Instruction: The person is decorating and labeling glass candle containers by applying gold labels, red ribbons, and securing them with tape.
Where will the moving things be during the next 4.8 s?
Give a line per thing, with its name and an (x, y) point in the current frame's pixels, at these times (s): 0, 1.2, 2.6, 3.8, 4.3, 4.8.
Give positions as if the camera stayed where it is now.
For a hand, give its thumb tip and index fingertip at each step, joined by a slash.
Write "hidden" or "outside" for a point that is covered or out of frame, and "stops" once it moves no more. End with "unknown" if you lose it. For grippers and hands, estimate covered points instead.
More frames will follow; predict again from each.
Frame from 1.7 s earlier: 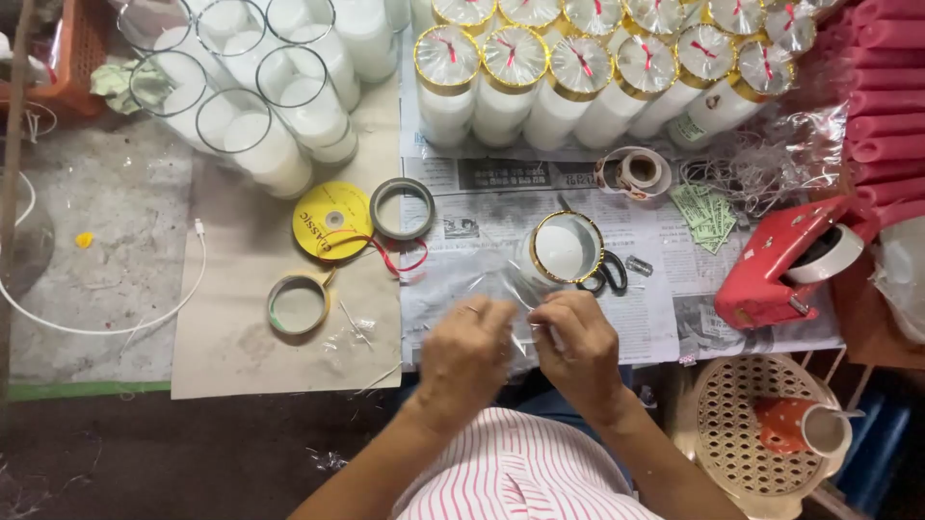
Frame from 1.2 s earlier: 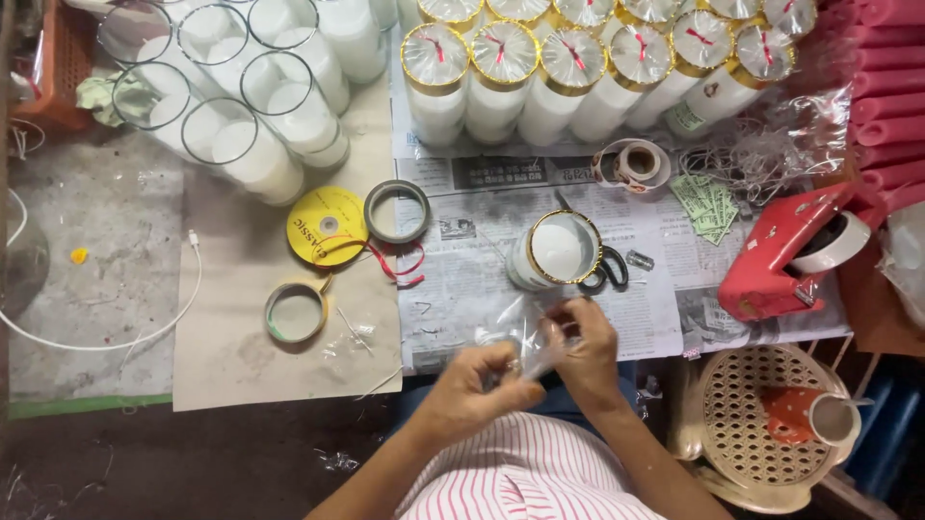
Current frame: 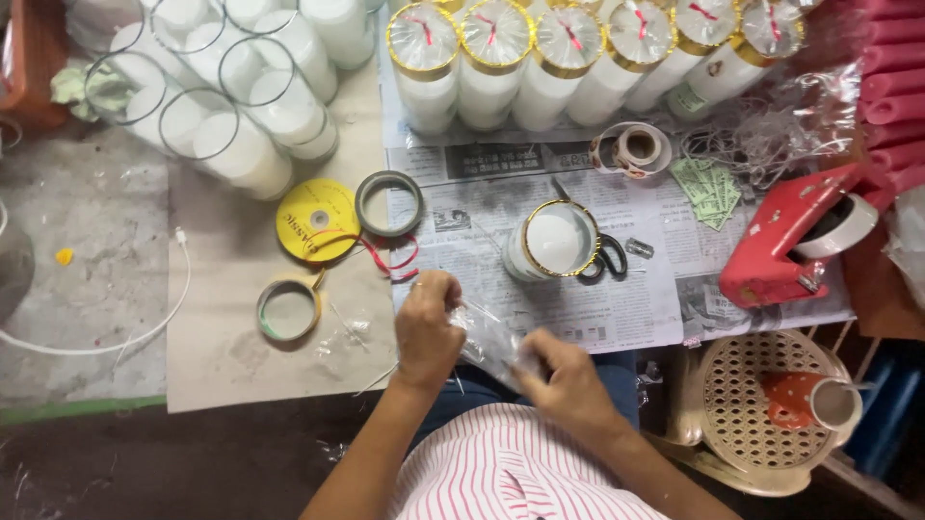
gold-rimmed glass candle: (551, 241) (636, 211) (535, 238) (543, 227) (543, 227) (532, 235)
clear plastic wrapping sheet: (491, 344) (507, 254) (498, 258) (535, 200) (591, 211) (549, 181)
black scissors: (606, 253) (606, 253) (606, 253) (606, 253) (606, 253) (599, 221)
left hand: (454, 305)/(456, 300) (481, 268)/(486, 250) (495, 257)/(480, 232) (444, 157)/(435, 119) (553, 242)/(559, 246) (589, 212)/(572, 203)
right hand: (511, 375)/(517, 362) (656, 230)/(732, 178) (553, 240)/(571, 174) (650, 189)/(652, 163) (640, 193)/(651, 190) (589, 251)/(595, 233)

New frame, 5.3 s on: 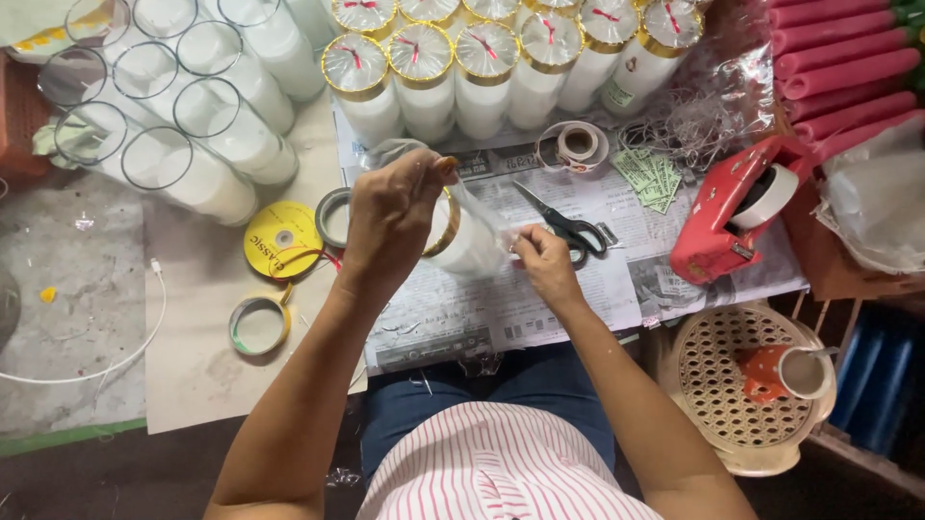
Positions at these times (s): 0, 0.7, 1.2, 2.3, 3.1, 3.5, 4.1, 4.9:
gold-rimmed glass candle: (462, 234) (468, 257) (468, 262) (472, 244) (476, 246) (482, 250) stops
clear plastic wrapping sheet: (465, 231) (447, 261) (444, 264) (462, 246) (470, 246) (470, 254) stops
left hand: (446, 162)/(454, 181) (362, 271)/(383, 270) (331, 259)/(335, 271) (443, 264)/(439, 211) (440, 249)/(432, 242) (447, 251)/(436, 260) (443, 247)/(428, 256) (445, 294)/(448, 239)
right hand: (515, 241)/(508, 236) (549, 232)/(543, 236) (555, 242)/(551, 244) (564, 234)/(557, 233) (520, 248)/(520, 232) (533, 243)/(533, 240) (534, 243)/(541, 243) (671, 230)/(669, 229)

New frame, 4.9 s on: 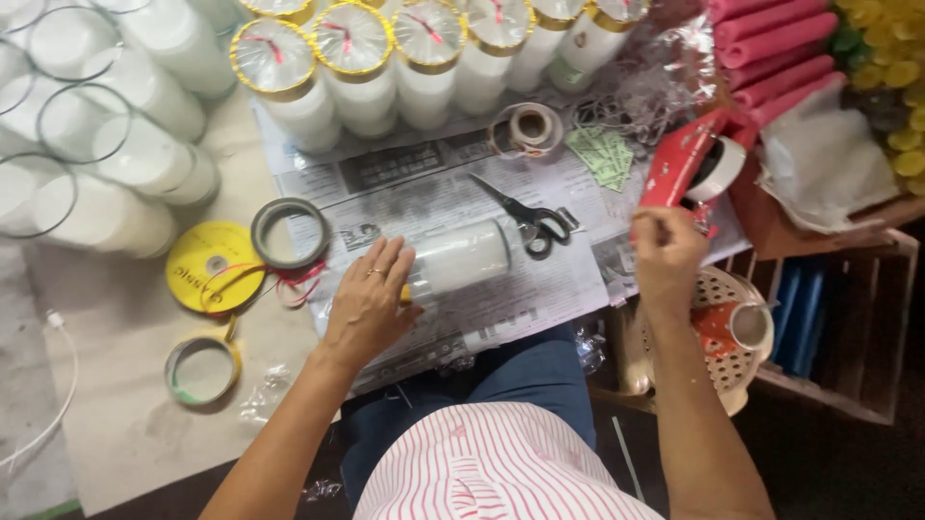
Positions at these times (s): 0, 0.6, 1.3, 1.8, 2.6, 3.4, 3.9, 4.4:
left hand: (415, 308)/(412, 252) (414, 300)/(409, 252) (415, 305)/(412, 255) (410, 297)/(410, 252) (409, 299)/(406, 250) (413, 304)/(408, 254) (416, 306)/(396, 253) (419, 304)/(380, 244)
right hand: (638, 217)/(635, 216) (710, 212)/(712, 211) (566, 243)/(566, 239) (485, 241)/(489, 225) (695, 184)/(703, 184) (686, 253)/(686, 257) (415, 283)/(412, 270) (402, 237)/(408, 223)

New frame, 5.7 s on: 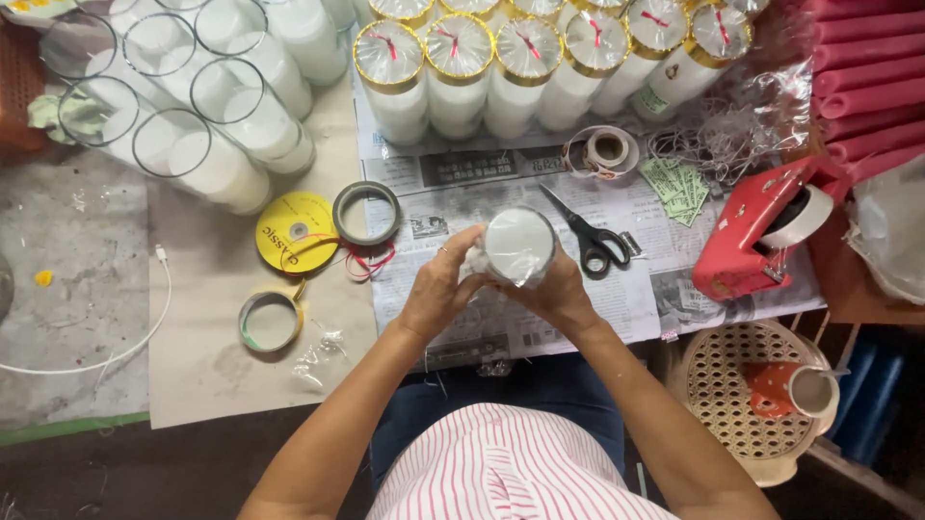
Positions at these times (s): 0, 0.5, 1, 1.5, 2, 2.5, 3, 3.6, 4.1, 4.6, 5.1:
left hand: (494, 275)/(483, 226) (528, 241)/(529, 205) (511, 246)/(527, 222) (528, 251)/(528, 223) (531, 252)/(531, 223) (535, 251)/(527, 231) (527, 244)/(523, 231) (514, 245)/(519, 236) stops
right hand: (489, 277)/(529, 231) (508, 279)/(527, 250) (518, 251)/(518, 244) (726, 234)/(717, 234) (792, 247)/(793, 248) (702, 282)/(698, 288) (542, 266)/(541, 256) (519, 235)/(534, 205) (760, 230)/(752, 231) (802, 255)/(805, 257) (670, 279)/(671, 288)

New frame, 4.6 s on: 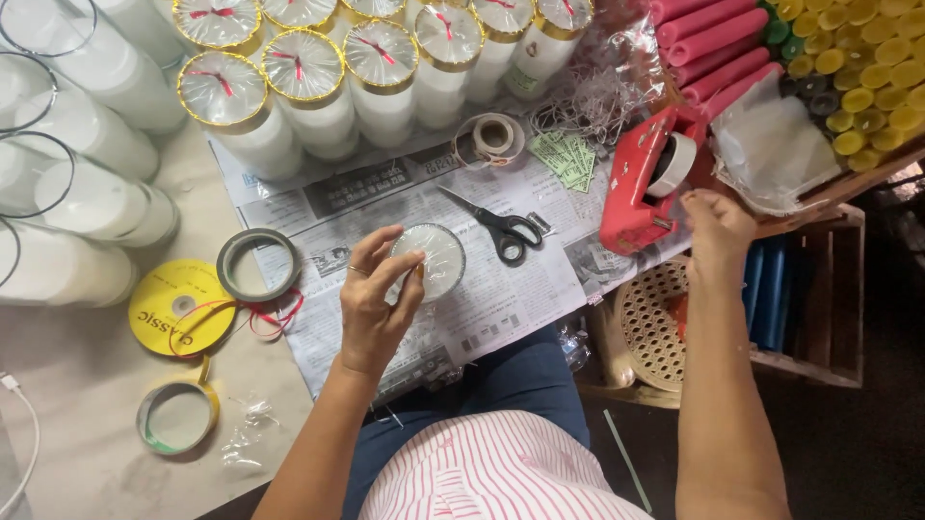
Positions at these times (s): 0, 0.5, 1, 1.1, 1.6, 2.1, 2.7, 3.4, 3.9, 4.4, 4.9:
gold-rimmed glass candle: (426, 263) (428, 264) (416, 269) (418, 265) (421, 266) (447, 311) (419, 250) (425, 267) (419, 271) (429, 268) (442, 262)
clear plastic wrapping sheet: (426, 263) (428, 264) (416, 269) (418, 265) (421, 266) (439, 305) (405, 228) (422, 258) (415, 258) (422, 266) (445, 257)
left hand: (419, 268)/(423, 256) (422, 270)/(424, 259) (389, 298)/(373, 256) (408, 294)/(382, 241) (430, 310)/(376, 257) (413, 276)/(459, 275) (461, 290)/(392, 219) (456, 291)/(422, 219) (422, 243)/(435, 239) (363, 354)/(303, 261) (443, 253)/(440, 257)
right hand: (682, 199)/(685, 200) (579, 250)/(582, 258) (436, 282)/(434, 269) (425, 287)/(427, 268) (396, 252)/(385, 234) (436, 344)/(428, 294) (434, 305)/(454, 213) (487, 305)/(489, 214) (392, 302)/(394, 235) (417, 321)/(420, 216) (394, 289)/(405, 234)

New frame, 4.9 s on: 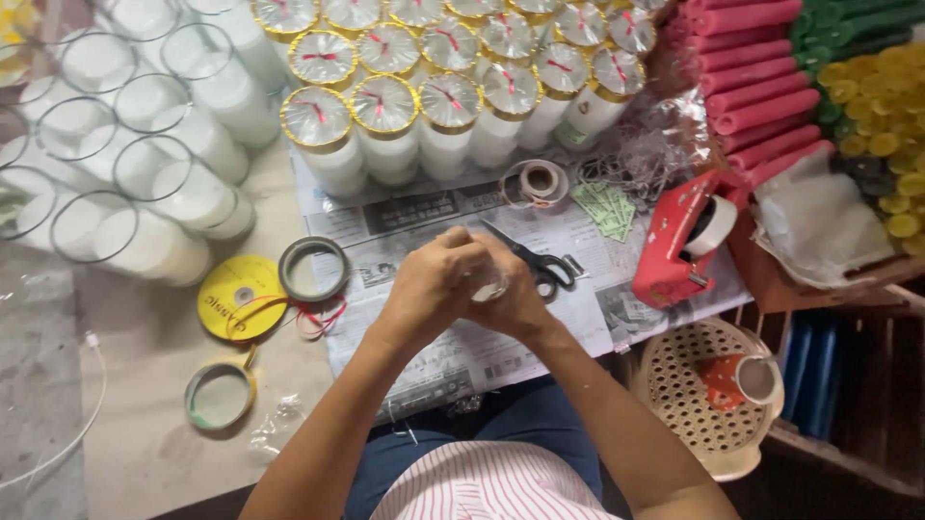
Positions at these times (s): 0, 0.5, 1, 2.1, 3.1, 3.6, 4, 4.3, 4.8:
gold-rimmed glass candle: (483, 282) (469, 278) (469, 278) (469, 278) (469, 278) (467, 282) (466, 300) (466, 300) (468, 276)
clear plastic wrapping sheet: (486, 277) (473, 273) (473, 273) (473, 273) (473, 273) (477, 273) (474, 269) (498, 254) (476, 272)
thin white twist tie: hidden hidden hidden (461, 341) (453, 379) hidden hidden hidden (488, 231)
left hand: (485, 273)/(481, 277) (424, 269)/(406, 224) (374, 336)/(371, 322) (458, 329)/(468, 316) (482, 361)/(487, 361) (485, 316)/(476, 225) (472, 274)/(476, 272) (493, 263)/(497, 259) (498, 304)/(487, 237)
right hand: (436, 300)/(453, 252) (551, 248)/(535, 207) (594, 183)/(598, 184) (474, 353)/(467, 357) (513, 415)/(493, 451) (476, 326)/(493, 237) (462, 302)/(461, 263) (477, 281)/(489, 285) (456, 279)/(452, 277)

